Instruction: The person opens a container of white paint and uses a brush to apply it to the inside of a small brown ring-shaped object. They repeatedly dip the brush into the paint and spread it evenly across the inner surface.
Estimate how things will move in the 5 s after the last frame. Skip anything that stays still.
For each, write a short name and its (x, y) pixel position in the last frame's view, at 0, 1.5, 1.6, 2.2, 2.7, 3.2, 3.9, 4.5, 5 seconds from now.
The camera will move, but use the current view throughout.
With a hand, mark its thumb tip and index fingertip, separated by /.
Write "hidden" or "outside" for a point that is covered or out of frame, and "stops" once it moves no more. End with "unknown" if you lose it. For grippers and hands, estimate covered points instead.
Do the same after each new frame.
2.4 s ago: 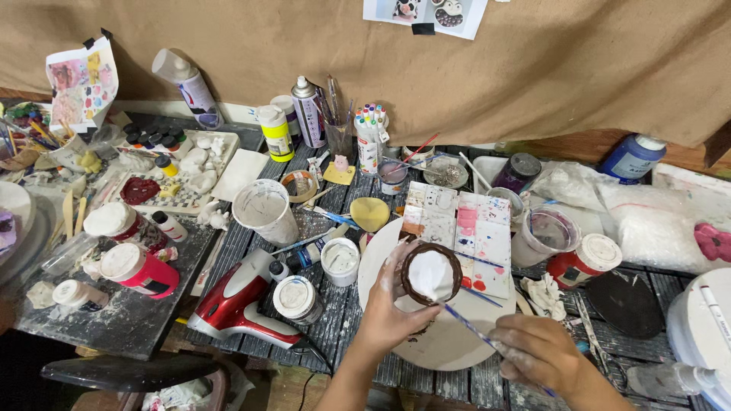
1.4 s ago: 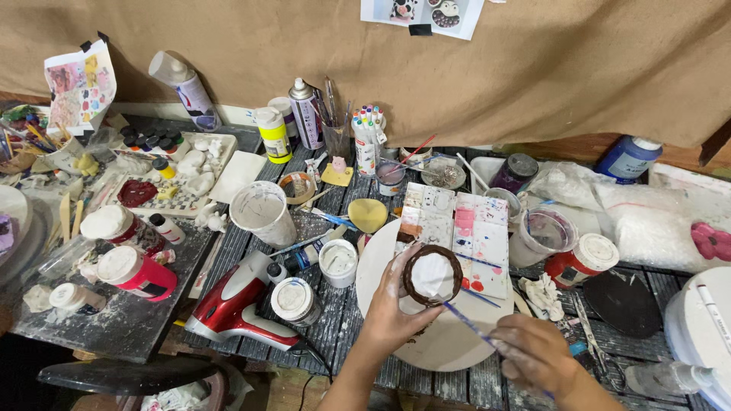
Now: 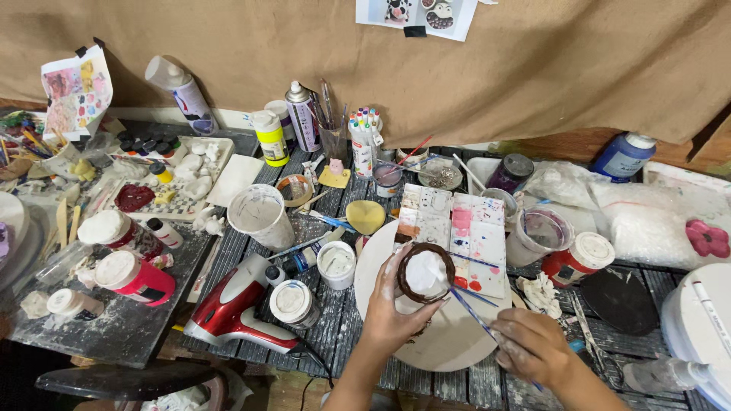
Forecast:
blue-handled paintbrush with white tip: (488, 330) (493, 323) (494, 323) (496, 328) (494, 323) (495, 322) (519, 293) (481, 327) (496, 328)
right hand: (496, 335)/(506, 335) (496, 340)/(506, 324) (500, 335)/(509, 324) (510, 336)/(524, 336) (510, 327)/(526, 335) (510, 337)/(524, 335) (549, 296)/(547, 296) (490, 346)/(500, 340) (498, 333)/(506, 331)

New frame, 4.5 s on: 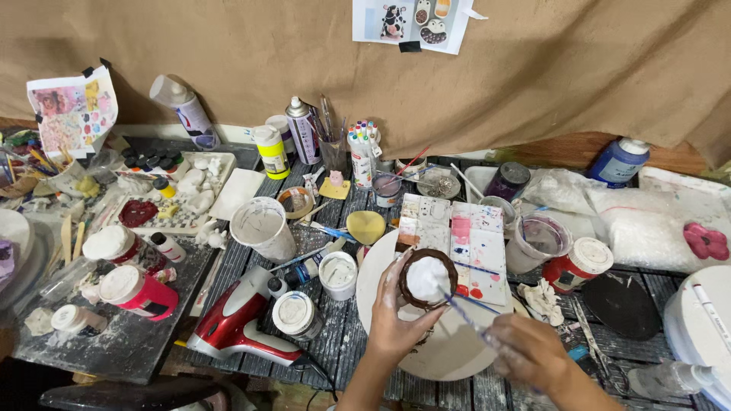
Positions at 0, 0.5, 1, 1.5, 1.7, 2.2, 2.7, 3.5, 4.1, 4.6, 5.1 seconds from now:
blue-handled paintbrush with white tip: (480, 332) (495, 333) (475, 342) (481, 332) (493, 326) (504, 301) (497, 299) (498, 304) (495, 302) (499, 299) (468, 320)
right hand: (489, 351)/(499, 345) (497, 338)/(505, 336) (479, 357)/(492, 343) (486, 343)/(493, 337) (501, 333)/(511, 330) (534, 296)/(527, 306) (522, 291)/(516, 301) (524, 299)/(518, 299) (522, 292)/(519, 305) (518, 291)/(508, 294) (491, 351)/(503, 340)

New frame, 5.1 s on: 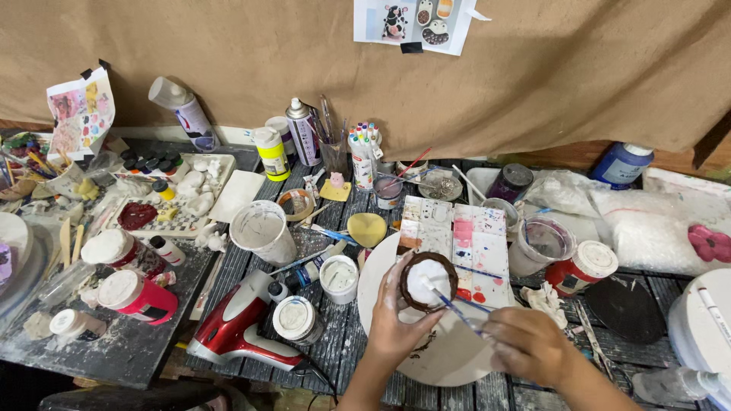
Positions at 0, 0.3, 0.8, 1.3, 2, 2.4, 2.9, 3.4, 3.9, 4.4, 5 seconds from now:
blue-handled paintbrush with white tip: (471, 326) (488, 331) (472, 347) (491, 330) (508, 328) (512, 305) (508, 279) (514, 273) (489, 344) (494, 330) (496, 344)
right hand: (494, 357)/(506, 347) (496, 336)/(502, 334) (484, 352)/(494, 351) (499, 336)/(508, 337) (525, 346)/(532, 332) (555, 303)/(549, 307) (539, 267)/(532, 270) (535, 268)/(534, 271) (498, 344)/(506, 345) (504, 337)/(506, 328) (517, 350)/(525, 345)

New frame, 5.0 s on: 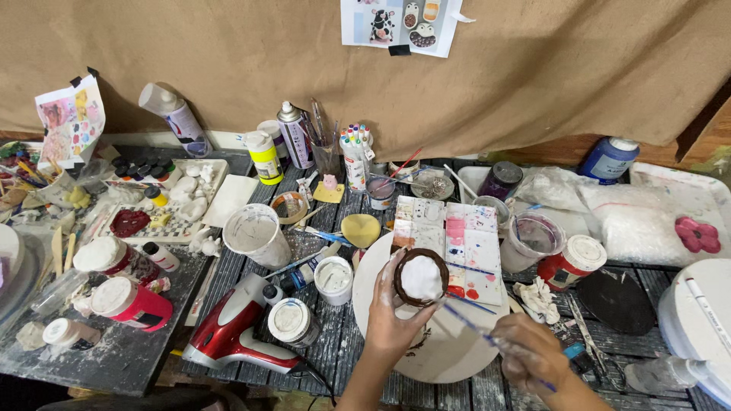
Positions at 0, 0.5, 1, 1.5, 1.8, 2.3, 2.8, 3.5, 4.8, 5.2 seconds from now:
small brown pot with white centre: (420, 279) (424, 279) (424, 280) (424, 280) (423, 281) (434, 287) (444, 291) (447, 291) (426, 292) (428, 291)
blue-handled paintbrush with white tip: (489, 339) (471, 324) (480, 337) (509, 325) (568, 298) (526, 285) (502, 276) (486, 267) (542, 313) (496, 312)
left hand: (439, 305)/(400, 250) (440, 308)/(402, 251) (439, 309)/(402, 252) (440, 307)/(403, 251) (444, 308)/(391, 256) (454, 315)/(403, 265) (460, 313)/(417, 294) (461, 308)/(427, 288) (394, 276)/(427, 257) (394, 277)/(426, 254)
right hand: (510, 344)/(518, 339) (481, 344)/(493, 341) (491, 347)/(491, 339) (533, 343)/(531, 326) (616, 322)/(590, 310) (559, 317)/(530, 297) (439, 326)/(487, 293) (429, 318)/(475, 289) (579, 323)/(541, 317) (534, 322)/(509, 318)

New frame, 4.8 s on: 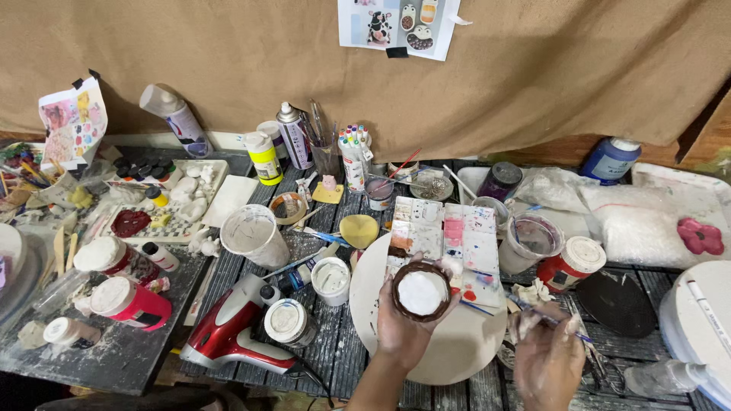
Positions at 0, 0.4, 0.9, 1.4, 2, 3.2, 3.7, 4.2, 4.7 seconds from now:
blue-handled paintbrush with white tip: (537, 313) (491, 313) (494, 318) (515, 323) (513, 326) (498, 320) (484, 325) (489, 325) (489, 320)
right hand: (573, 323)/(536, 317) (529, 322)/(505, 318) (527, 333)/(515, 326) (550, 328)/(536, 329) (541, 335)/(530, 336) (526, 334)/(516, 330) (517, 334)/(509, 332) (518, 335)/(509, 330) (518, 333)/(508, 326)

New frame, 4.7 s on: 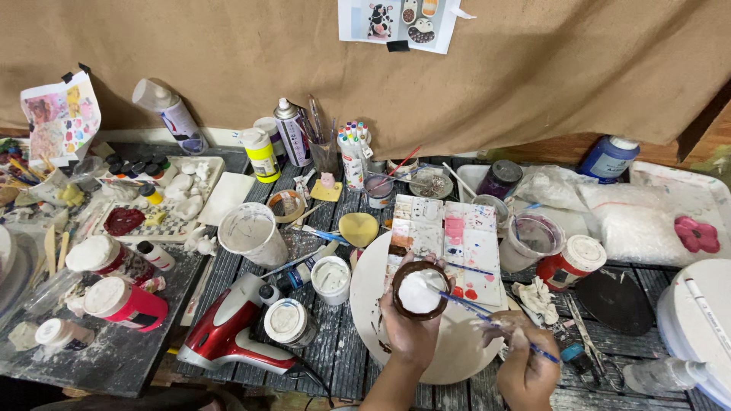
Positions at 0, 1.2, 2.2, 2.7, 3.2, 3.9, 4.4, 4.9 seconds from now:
blue-handled paintbrush with white tip: (491, 321) (488, 325) (488, 325) (489, 336) (490, 338) (489, 338) (486, 332) (482, 353)
right hand: (521, 334)/(511, 327) (519, 333)/(509, 326) (523, 335)/(513, 327) (517, 345)/(497, 336) (514, 352)/(503, 339) (514, 350)/(506, 342) (508, 350)/(498, 343) (504, 353)/(493, 345)

